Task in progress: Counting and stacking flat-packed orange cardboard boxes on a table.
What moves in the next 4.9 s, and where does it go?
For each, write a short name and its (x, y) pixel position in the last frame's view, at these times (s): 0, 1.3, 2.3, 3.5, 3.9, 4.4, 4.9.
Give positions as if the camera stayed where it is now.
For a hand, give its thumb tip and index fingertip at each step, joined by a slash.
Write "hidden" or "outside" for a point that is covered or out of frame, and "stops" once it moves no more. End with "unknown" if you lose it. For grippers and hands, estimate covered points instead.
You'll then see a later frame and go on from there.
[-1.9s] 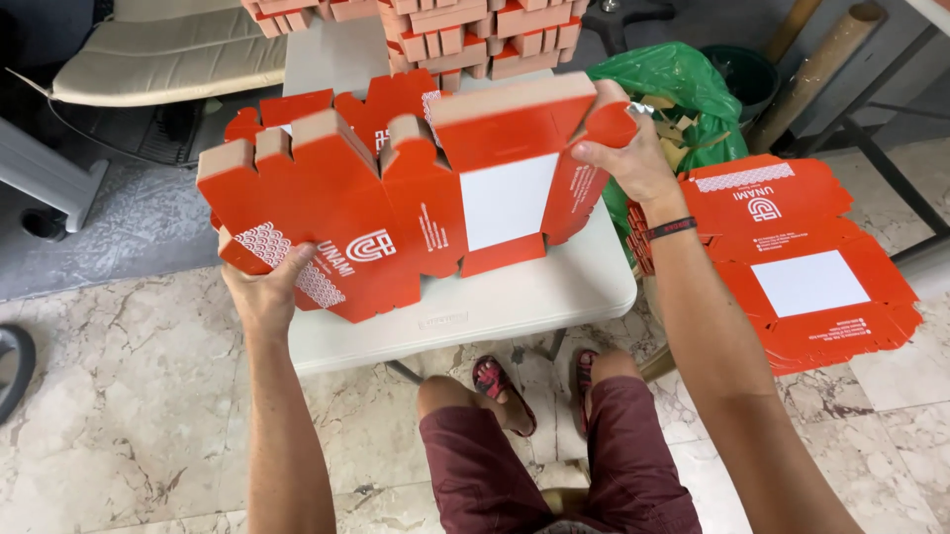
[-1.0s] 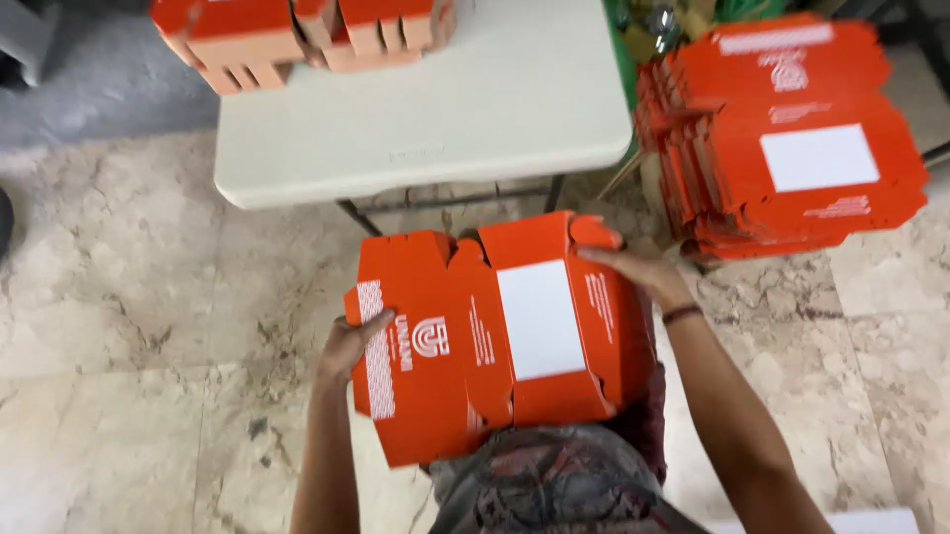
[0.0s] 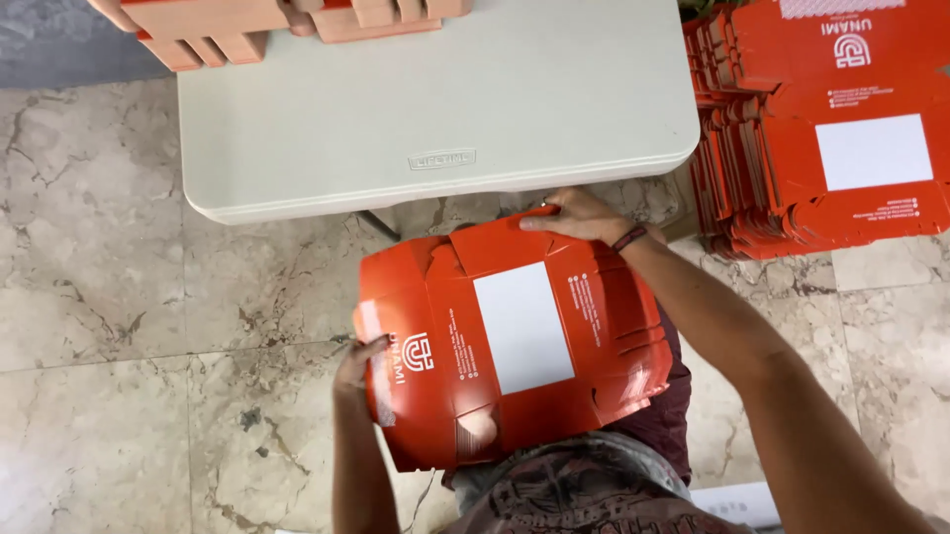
thick stack of flat orange cardboard boxes: (505, 338) (525, 437) (564, 418) (557, 413) (558, 413) (548, 411) (553, 419)
left hand: (387, 338)/(389, 326) (482, 338)/(458, 366) (415, 356)/(450, 376) (411, 369)/(444, 378) (411, 374)/(444, 383) stops
right hand: (524, 227)/(558, 236) (494, 393)/(534, 348) (684, 432)/(646, 397) (689, 438)/(637, 362) (667, 418)/(637, 366) (648, 361)/(625, 364) (664, 431)/(630, 374)

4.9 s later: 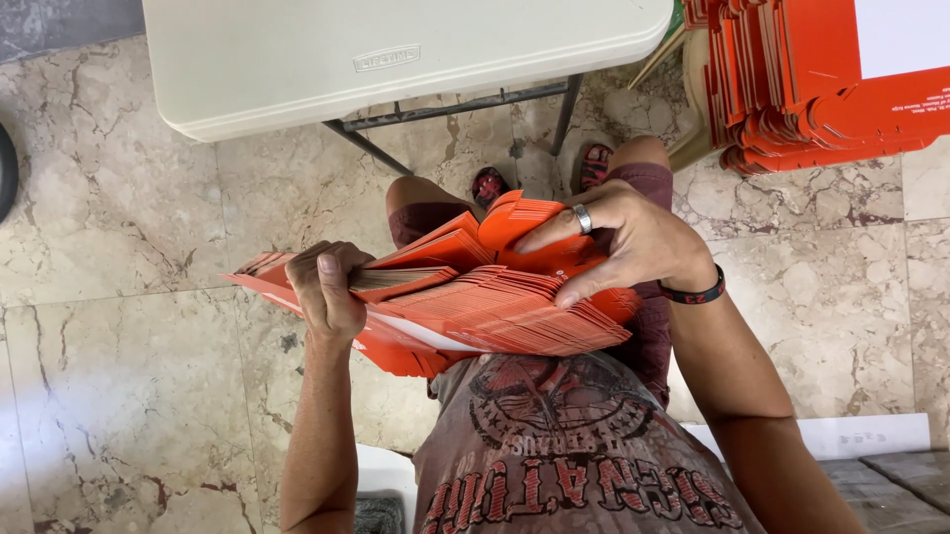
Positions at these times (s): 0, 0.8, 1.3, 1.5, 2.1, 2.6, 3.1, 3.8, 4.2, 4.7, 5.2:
thick stack of flat orange cardboard boxes: (457, 300) (449, 303) (451, 300) (451, 299) (447, 299) (447, 298) (440, 299) stops
right hand: (558, 309)/(522, 250) (556, 316)/(519, 258) (551, 311)/(523, 251) (554, 304)/(524, 244) (545, 315)/(509, 239) (540, 306)/(509, 241) (534, 232)/(504, 233) (536, 306)/(508, 239) (535, 303)/(508, 239) (534, 300)/(511, 253) (525, 266)/(521, 256)

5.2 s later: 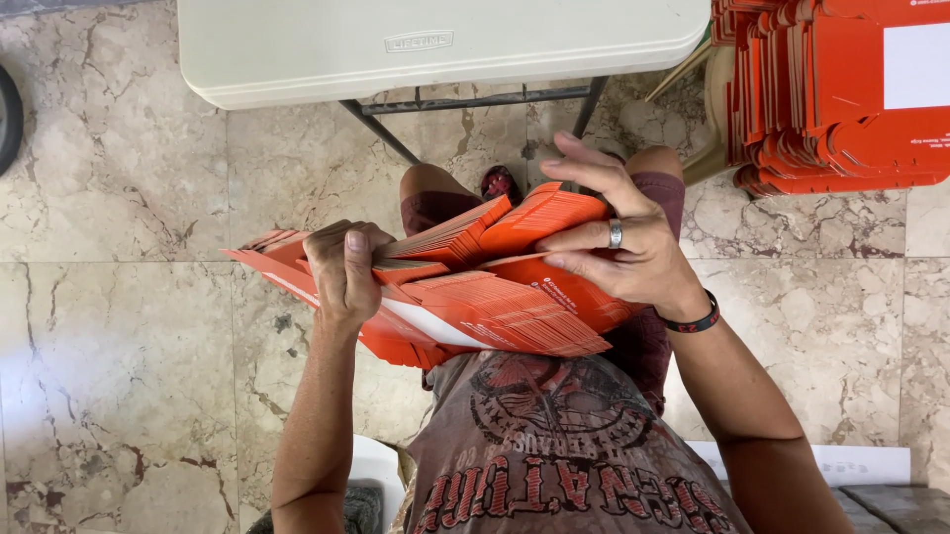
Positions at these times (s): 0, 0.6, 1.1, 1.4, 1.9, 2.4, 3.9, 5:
right hand: (545, 257)/(543, 247) (552, 317)/(521, 232) (545, 300)/(521, 231) (544, 294)/(522, 232) (543, 244)/(513, 242) (537, 307)/(516, 238) (530, 308)/(510, 245) (529, 243)/(507, 235)

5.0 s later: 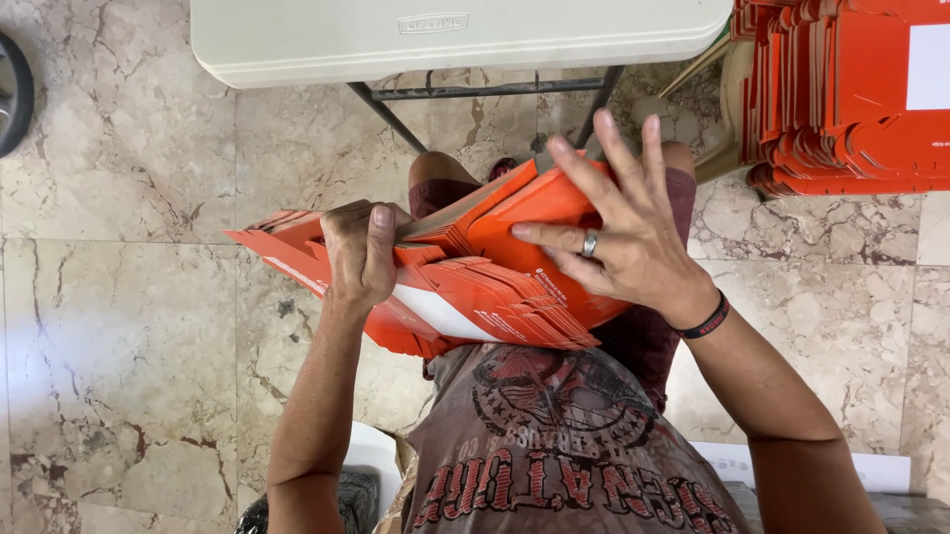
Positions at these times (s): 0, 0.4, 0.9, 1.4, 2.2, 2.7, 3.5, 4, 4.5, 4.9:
left hand: (380, 210)/(407, 236) (387, 209)/(412, 241) (385, 218)/(409, 245) (384, 222)/(410, 252) (389, 215)/(420, 239) (394, 219)/(415, 247) (400, 214)/(424, 237) stops
right hand: (540, 231)/(519, 221) (528, 301)/(523, 230) (537, 298)/(526, 233) (531, 296)/(525, 238) (523, 314)/(512, 243) (531, 306)/(516, 244) (522, 337)/(506, 250) (525, 314)/(514, 249) (521, 309)/(514, 249) (526, 278)/(515, 257)

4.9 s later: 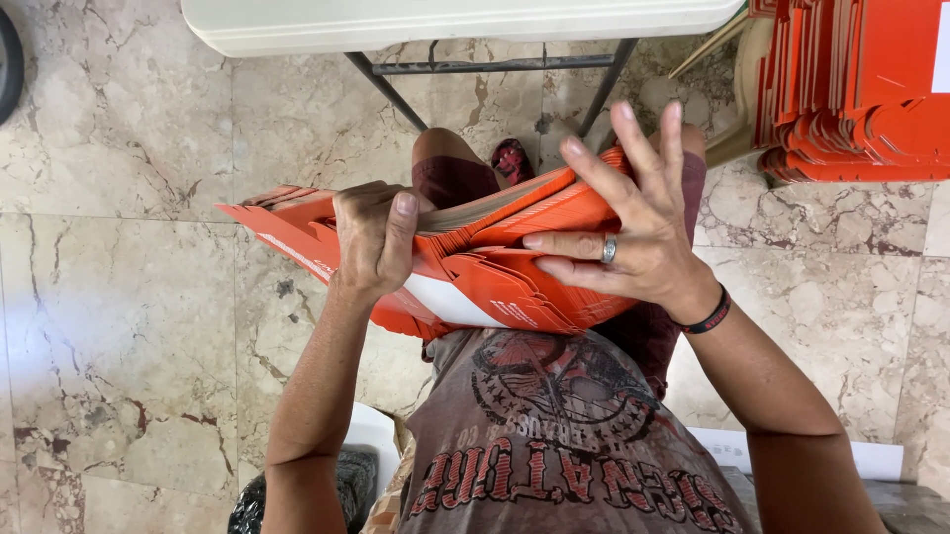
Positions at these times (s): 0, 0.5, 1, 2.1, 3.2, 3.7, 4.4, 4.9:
thick stack of flat orange cardboard boxes: (460, 255) (582, 247) (573, 184) (598, 162) (556, 203) (586, 191) (523, 34) (523, 34)
thin bunch of flat orange cardboard boxes: (917, 56) (917, 56) (917, 56) outside outside hidden (482, 184) (495, 153)
left hand: (403, 197)/(425, 221) (575, 168)/(537, 122) (634, 127)/(593, 125) (671, 121)/(617, 128) (631, 130)/(613, 109) (624, 101)/(645, 121) (402, 172)/(414, 166) (408, 136)/(417, 141)
right hand: (531, 261)/(520, 239) (632, 193)/(642, 167) (759, 151)/(776, 152) (892, 83)/(892, 98) (916, 78)/(925, 93) outside (607, 322)/(641, 314) (595, 282)/(623, 285)

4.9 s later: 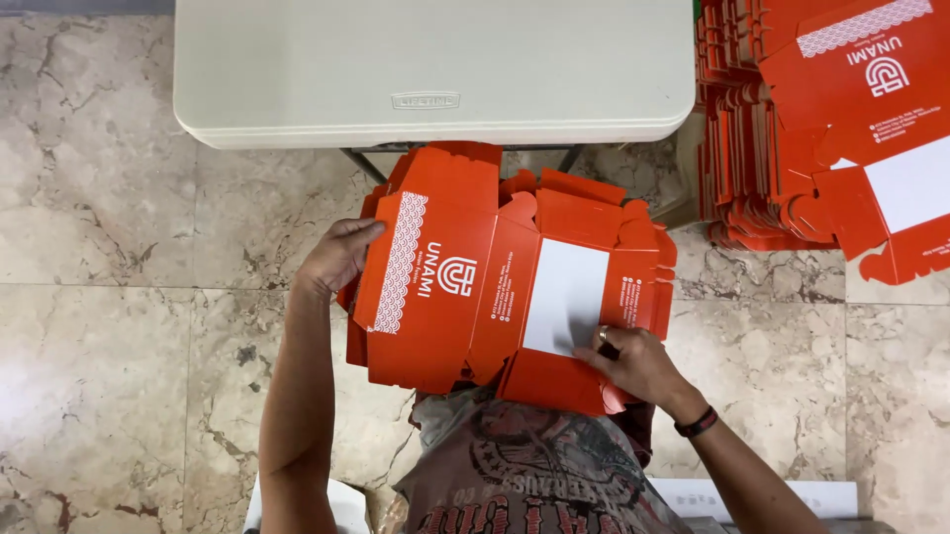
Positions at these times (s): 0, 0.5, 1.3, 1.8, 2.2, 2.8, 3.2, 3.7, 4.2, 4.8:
thick stack of flat orange cardboard boxes: (557, 200) (557, 200) (526, 289) (533, 274) (550, 269) (547, 491) outside outside outside outside
left hand: (393, 222)/(401, 225) (411, 214)/(392, 218) (411, 153)/(398, 150) (438, 172)/(431, 157) (343, 226)/(360, 221) (408, 295)/(398, 277) outside outside outside outside
right hand: (575, 356)/(600, 358) (580, 358)/(599, 367) (632, 233)/(676, 206) (653, 228)/(684, 204) (695, 232)/(684, 244) (654, 289)/(671, 267) outside outside outside outside

